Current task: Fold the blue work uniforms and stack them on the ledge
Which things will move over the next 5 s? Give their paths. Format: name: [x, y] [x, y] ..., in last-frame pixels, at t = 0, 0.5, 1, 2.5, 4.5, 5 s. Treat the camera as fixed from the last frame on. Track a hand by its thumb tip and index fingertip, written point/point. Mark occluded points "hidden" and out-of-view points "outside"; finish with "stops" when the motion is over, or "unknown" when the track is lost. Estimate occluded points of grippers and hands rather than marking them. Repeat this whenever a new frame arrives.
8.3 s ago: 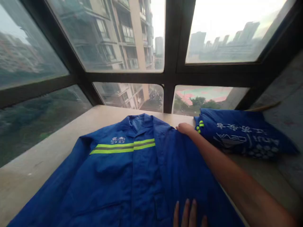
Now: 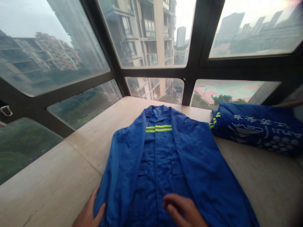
blue work jacket with reflective stripes: [160, 169] [158, 167] [158, 167] [162, 160] [151, 162] [151, 162]
left hand: [102, 200]/[99, 186] [131, 181]/[131, 167] [131, 178]/[129, 165] [213, 216]/[220, 208] unknown

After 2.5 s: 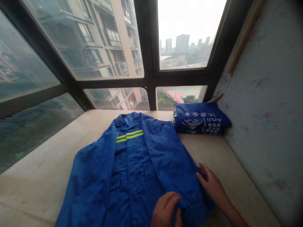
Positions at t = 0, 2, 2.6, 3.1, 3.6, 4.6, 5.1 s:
blue work jacket with reflective stripes: [133, 173] [122, 180] [121, 181] [122, 181] [124, 182] [138, 178] [144, 176]
right hand: [199, 172]/[198, 164] [137, 141]/[135, 136] [135, 131]/[135, 132] [136, 144]/[133, 136] [136, 150]/[135, 144] [149, 144]/[147, 139] [96, 154]/[96, 153]

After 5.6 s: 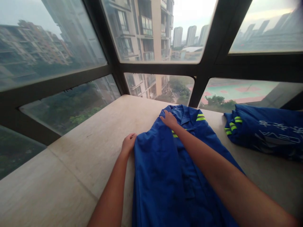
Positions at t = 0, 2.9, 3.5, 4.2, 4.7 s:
blue work jacket with reflective stripes: [179, 170] [194, 181] stops
right hand: [161, 117]/[164, 111] [180, 133]/[180, 129] [172, 144]/[171, 135] [175, 145]/[172, 135] [208, 200]/[196, 180]

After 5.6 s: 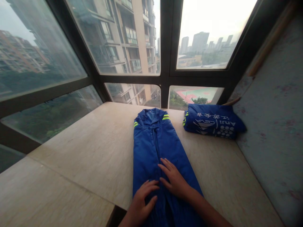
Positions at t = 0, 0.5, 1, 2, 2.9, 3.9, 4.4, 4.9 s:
blue work jacket with reflective stripes: [160, 165] [160, 165] [160, 165] [160, 153] [157, 154] [160, 157] stops
left hand: [155, 196]/[159, 188] [158, 170]/[162, 161] [160, 159]/[160, 149] [138, 151]/[142, 150] [134, 163]/[132, 164] [132, 167]/[133, 166] [149, 152]/[150, 142] [149, 146]/[147, 141]
right hand: [163, 181]/[158, 167] [165, 222]/[156, 219] [163, 222]/[156, 218] [154, 140]/[149, 138] [182, 153]/[184, 147] [188, 159]/[186, 161] [170, 146]/[167, 139] [170, 150]/[167, 141]

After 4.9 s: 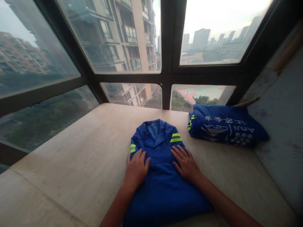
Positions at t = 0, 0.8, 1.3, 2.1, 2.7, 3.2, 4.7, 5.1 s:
blue work jacket with reflective stripes: [161, 172] [161, 172] [161, 172] [161, 184] [162, 182] [153, 156] [180, 176] [233, 105]
left hand: [149, 158]/[147, 150] [149, 133]/[146, 128] [132, 180]/[140, 169] [123, 194]/[138, 192] [125, 193]/[137, 186] [122, 159]/[128, 158] [147, 177]/[142, 166] [200, 103]/[194, 100]
right hand: [174, 162]/[170, 150] [174, 162]/[170, 150] [174, 165]/[170, 153] [197, 180]/[186, 179] [196, 179]/[185, 175] [185, 146]/[180, 140] [228, 179]/[226, 170] [288, 107]/[291, 103]

